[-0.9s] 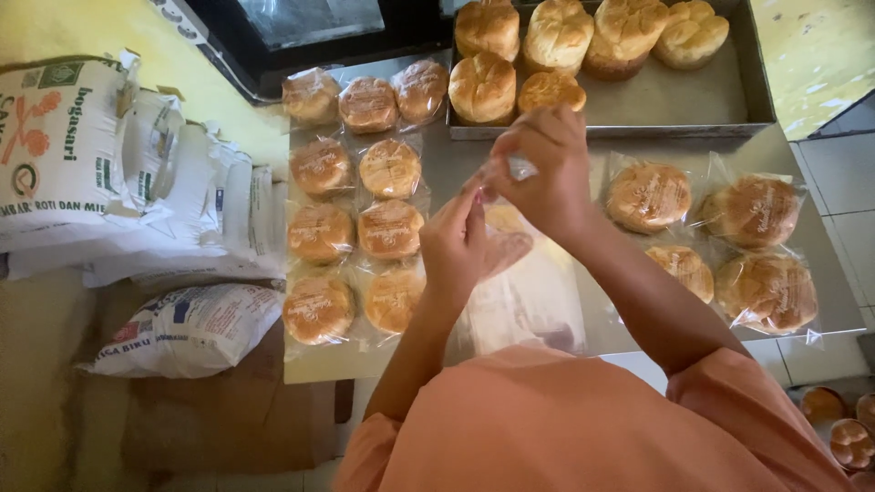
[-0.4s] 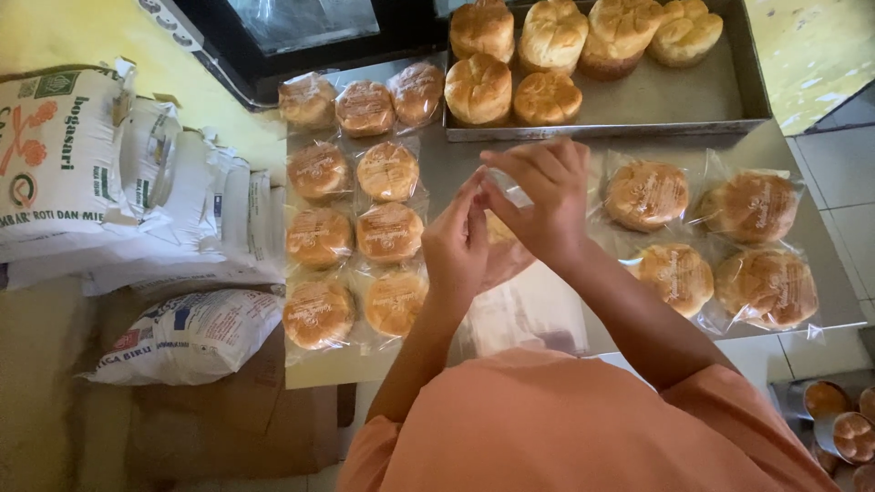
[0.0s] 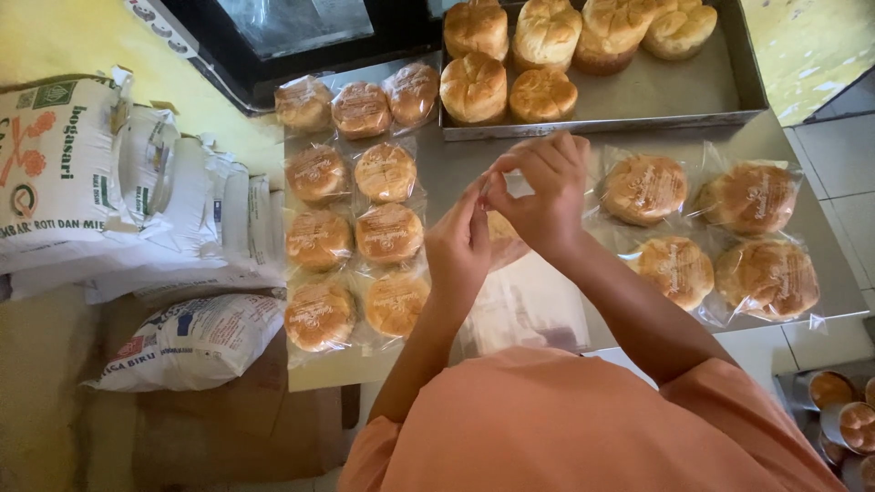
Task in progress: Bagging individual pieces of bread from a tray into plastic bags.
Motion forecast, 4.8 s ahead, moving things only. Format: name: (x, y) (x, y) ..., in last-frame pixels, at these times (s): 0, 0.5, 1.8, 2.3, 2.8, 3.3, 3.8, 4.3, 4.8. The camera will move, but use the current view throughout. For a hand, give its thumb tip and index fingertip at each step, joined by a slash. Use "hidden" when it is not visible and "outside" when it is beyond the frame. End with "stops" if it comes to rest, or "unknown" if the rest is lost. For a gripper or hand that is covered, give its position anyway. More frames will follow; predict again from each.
round bun in a clear plastic bag: (503, 239) (505, 232) (509, 306) (507, 303) (491, 293) (495, 296) (543, 227) (546, 160) (546, 160)
left hand: (479, 204)/(482, 174) (463, 203)/(460, 178) (473, 261)/(476, 261) (465, 263)/(469, 261) (445, 270)/(453, 269) (455, 272)/(450, 253) (484, 280)/(471, 269) (489, 283)/(454, 278) (463, 294)/(422, 303)

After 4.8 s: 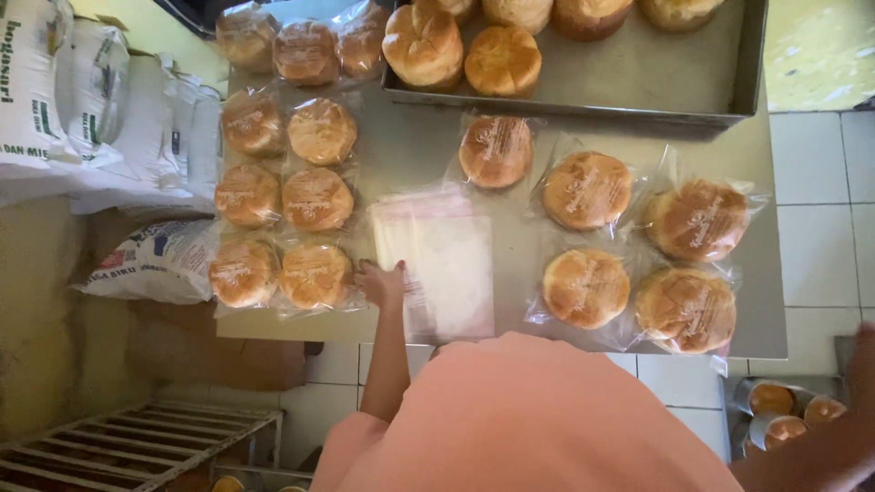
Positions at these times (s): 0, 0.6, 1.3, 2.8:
golden flower-topped bun: (502, 61) (502, 61) (502, 61) (520, 70)
left hand: (403, 264)/(362, 267) (379, 276)/(367, 278) (384, 276)/(387, 277) (354, 201)/(350, 194)
right hand: (799, 287)/(801, 301) (567, 123)/(564, 112) (426, 46)/(428, 72) (555, 39)/(516, 21)

